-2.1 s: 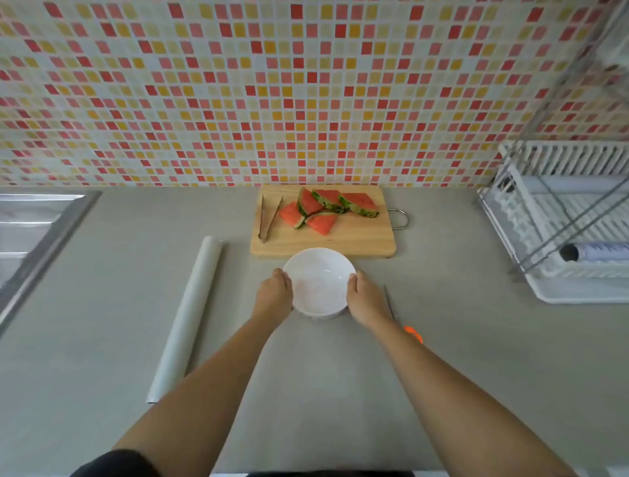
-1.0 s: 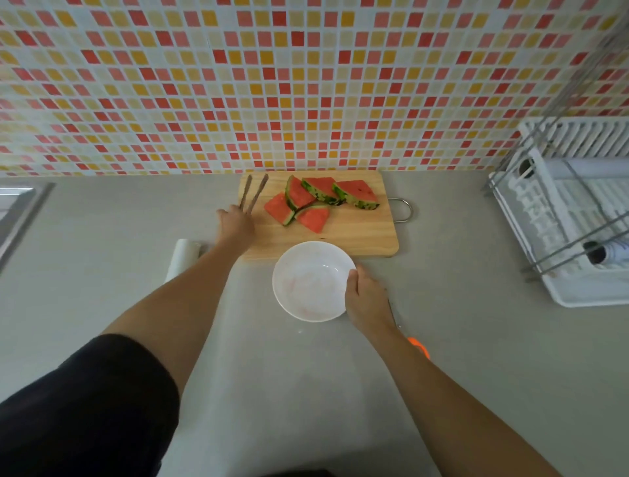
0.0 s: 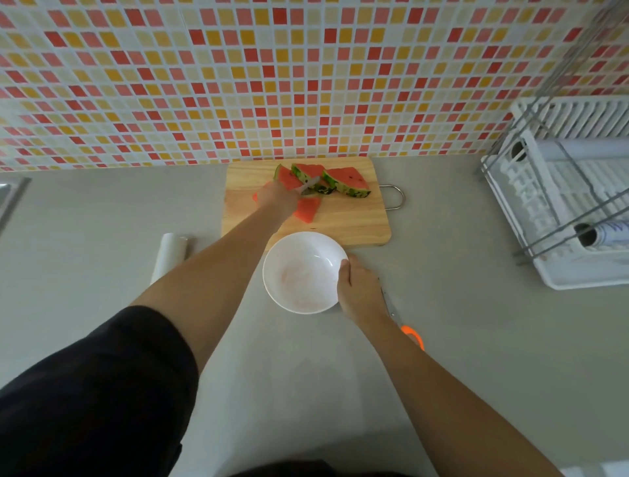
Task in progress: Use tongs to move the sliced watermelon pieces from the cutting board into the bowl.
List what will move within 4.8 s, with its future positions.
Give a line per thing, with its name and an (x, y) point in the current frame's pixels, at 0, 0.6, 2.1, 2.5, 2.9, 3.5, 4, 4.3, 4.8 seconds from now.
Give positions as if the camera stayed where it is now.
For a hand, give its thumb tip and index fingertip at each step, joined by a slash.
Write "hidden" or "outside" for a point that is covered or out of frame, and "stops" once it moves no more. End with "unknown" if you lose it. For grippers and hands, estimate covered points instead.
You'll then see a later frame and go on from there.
metal tongs: (306, 187) (270, 260) (342, 182) (322, 191) (306, 180) (307, 183) (306, 187) (305, 190) (252, 187)
watermelon slice: (312, 178) (302, 266) (297, 275) stops
watermelon slice with seeds: (347, 182) (347, 182) (347, 182) (333, 187) (329, 187) (332, 185) (328, 181) stops
left hand: (296, 188)/(291, 202) (254, 248)/(245, 263) (333, 185)/(335, 175) (312, 185)/(311, 181) (286, 172)/(275, 181) (291, 182)/(282, 194) (302, 197)/(300, 196) (288, 190)/(279, 204) (241, 189)/(239, 198)

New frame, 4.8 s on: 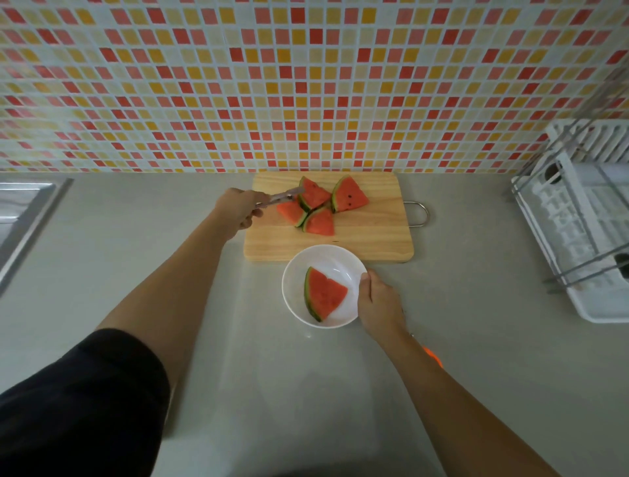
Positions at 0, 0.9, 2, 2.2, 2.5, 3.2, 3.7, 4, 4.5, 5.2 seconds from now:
metal tongs: (278, 198) (273, 199) (284, 231) (289, 229) (293, 233) (297, 294) (256, 213) (262, 212) (286, 219) (297, 268)
watermelon slice: (313, 194) (307, 187) (319, 308) stops
watermelon slice: (319, 222) (319, 222) (319, 222) (319, 222) (327, 218) (336, 298) stops
watermelon slice: (292, 211) (292, 211) (292, 211) (292, 211) (292, 211) (292, 211) (292, 211) (292, 211) (314, 207) (331, 279)
left hand: (267, 199)/(264, 207) (259, 205)/(265, 211) (268, 230)/(263, 243) (274, 232)/(274, 243) (281, 237)/(281, 239) (277, 285)/(259, 303) (242, 214)/(239, 223) (252, 219)/(256, 228) (276, 222)/(274, 231) (276, 263)/(274, 273)

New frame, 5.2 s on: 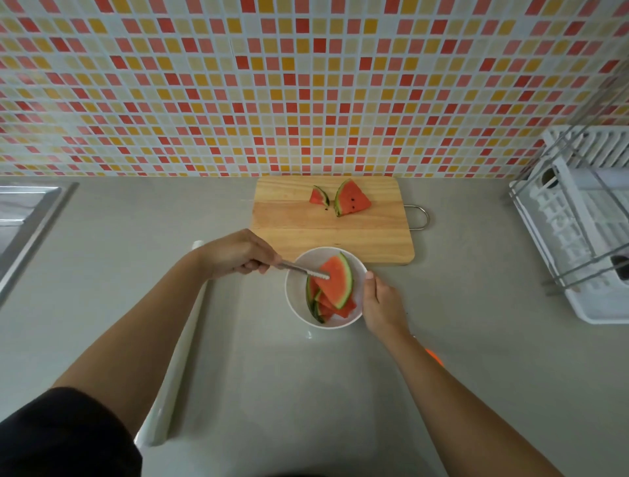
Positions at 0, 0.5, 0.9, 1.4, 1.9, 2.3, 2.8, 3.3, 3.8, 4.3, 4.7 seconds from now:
metal tongs: (301, 269) (289, 274) (289, 206) (320, 196) (289, 199) (279, 280) (274, 268) (316, 200) (321, 199) (306, 211) (288, 211)
small watermelon piece: (319, 197) (319, 197) (319, 197) (319, 197) (304, 199) (305, 265) (297, 289) stops
watermelon slice with seeds: (351, 199) (351, 199) (351, 199) (351, 199) (351, 199) (351, 199) (351, 199) (351, 199) (351, 199) (342, 207) (333, 201)
left hand: (279, 265)/(278, 274) (278, 264)/(271, 279) (269, 204)/(264, 217) (311, 197)/(304, 207) (278, 201)/(276, 209) (265, 287)/(269, 287) (263, 270)/(261, 266) (307, 203)/(302, 213) (306, 206)/(305, 210) (291, 213)/(292, 217) (273, 215)/(279, 224)

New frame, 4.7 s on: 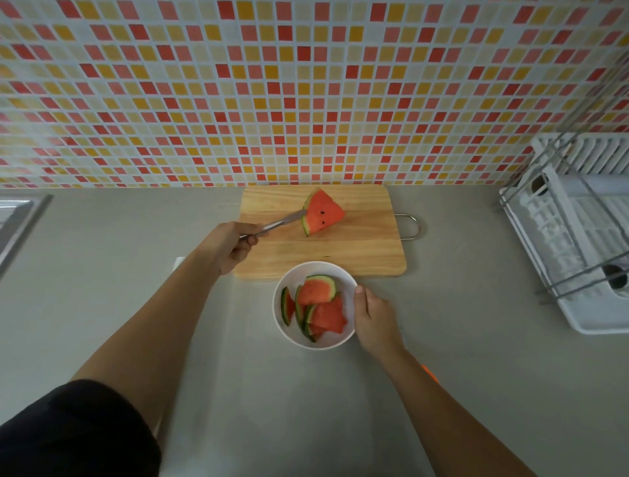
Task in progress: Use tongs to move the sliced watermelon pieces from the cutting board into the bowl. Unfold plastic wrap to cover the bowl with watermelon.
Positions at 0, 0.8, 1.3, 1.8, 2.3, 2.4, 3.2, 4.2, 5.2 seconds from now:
metal tongs: (275, 224) (266, 303) (256, 229) (259, 314) (304, 341) (306, 345) (267, 225) (260, 251) (260, 251)
white bowl: (316, 305) (316, 305) (316, 305) (317, 305) (316, 304) (317, 304) (317, 304) (313, 339) (316, 353)
plastic wrap roll: (179, 264) (179, 264) (179, 264) (179, 264) (179, 264) (179, 264) (179, 264) (179, 264) (171, 361)
watermelon slice with seeds: (321, 212) (317, 309) (297, 308) (297, 308) (312, 299) (311, 300) (305, 328) stops
left hand: (260, 228)/(266, 237) (249, 293)/(251, 298) (247, 230)/(242, 251) (254, 326)/(251, 316) (299, 362)/(290, 340) (301, 365)/(289, 340) (268, 228)/(255, 232) (265, 306)/(268, 349) (177, 324)/(166, 347)
right hand: (359, 288)/(356, 308) (361, 285)/(356, 311) (360, 285)/(356, 307) (361, 288)/(356, 306) (360, 285)/(354, 303) (360, 286)/(353, 302) (360, 286)/(355, 307) (357, 312)/(352, 331) (361, 318)/(358, 309)

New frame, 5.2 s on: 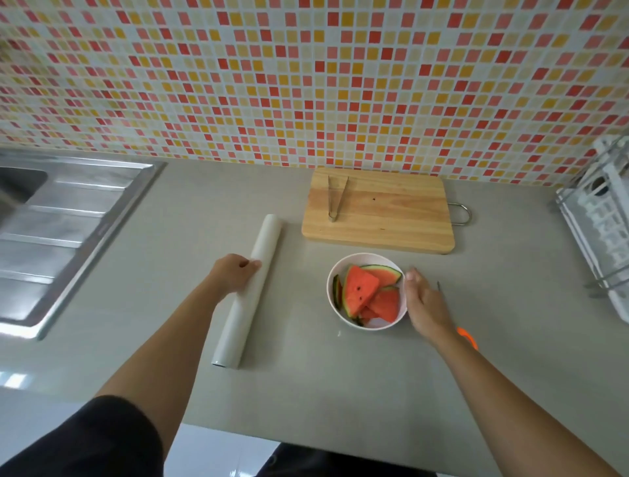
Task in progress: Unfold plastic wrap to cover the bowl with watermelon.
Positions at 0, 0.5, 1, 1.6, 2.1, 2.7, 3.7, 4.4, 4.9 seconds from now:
plastic wrap roll: (250, 289) (361, 253) (395, 257) (405, 221) (414, 202) (423, 163) (407, 135) (401, 120) (409, 189)
left hand: (257, 261)/(246, 279) (357, 228)/(359, 225) (387, 231)/(390, 226) (379, 200)/(392, 186) (381, 181)/(404, 172) (389, 149)/(412, 145) (382, 116)/(399, 127) (370, 103)/(386, 117) (385, 151)/(407, 169)
right hand: (409, 275)/(406, 273) (417, 160)/(407, 171) (426, 142)/(420, 146) (451, 106)/(441, 113) (426, 152)/(425, 154) (423, 185)/(427, 180) (399, 234)/(401, 234) (406, 246)/(411, 249) (472, 199)/(433, 212)

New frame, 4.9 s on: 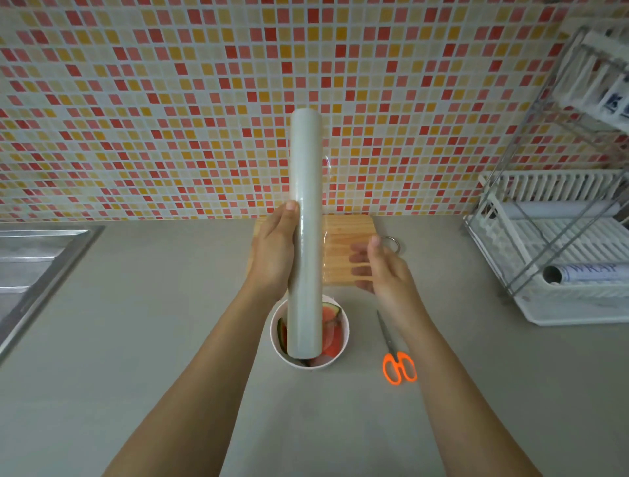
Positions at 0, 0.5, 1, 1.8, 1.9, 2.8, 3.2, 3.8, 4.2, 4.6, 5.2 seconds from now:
plastic wrap roll: (306, 236) (323, 278) (314, 292) (321, 274) (323, 274) (297, 224) (287, 193) (292, 180) (289, 185) (287, 196) (309, 249)
left hand: (295, 203)/(317, 215) (322, 238)/(336, 248) (306, 252)/(324, 273) (316, 248)/(328, 246) (321, 249)/(333, 244) (291, 206)/(302, 205) (280, 180)/(289, 184) (284, 170)/(295, 176) (281, 174)/(293, 176) (281, 179)/(297, 191) (294, 229)/(310, 227)
right hand: (367, 237)/(345, 250) (345, 237)/(336, 256) (353, 248)/(344, 270) (362, 190)/(340, 208) (359, 191)/(340, 210) (313, 284)/(308, 279) (302, 296)/(306, 287) (296, 297)/(301, 292) (305, 296)/(306, 303) (345, 271)/(332, 279) (350, 203)/(334, 222)

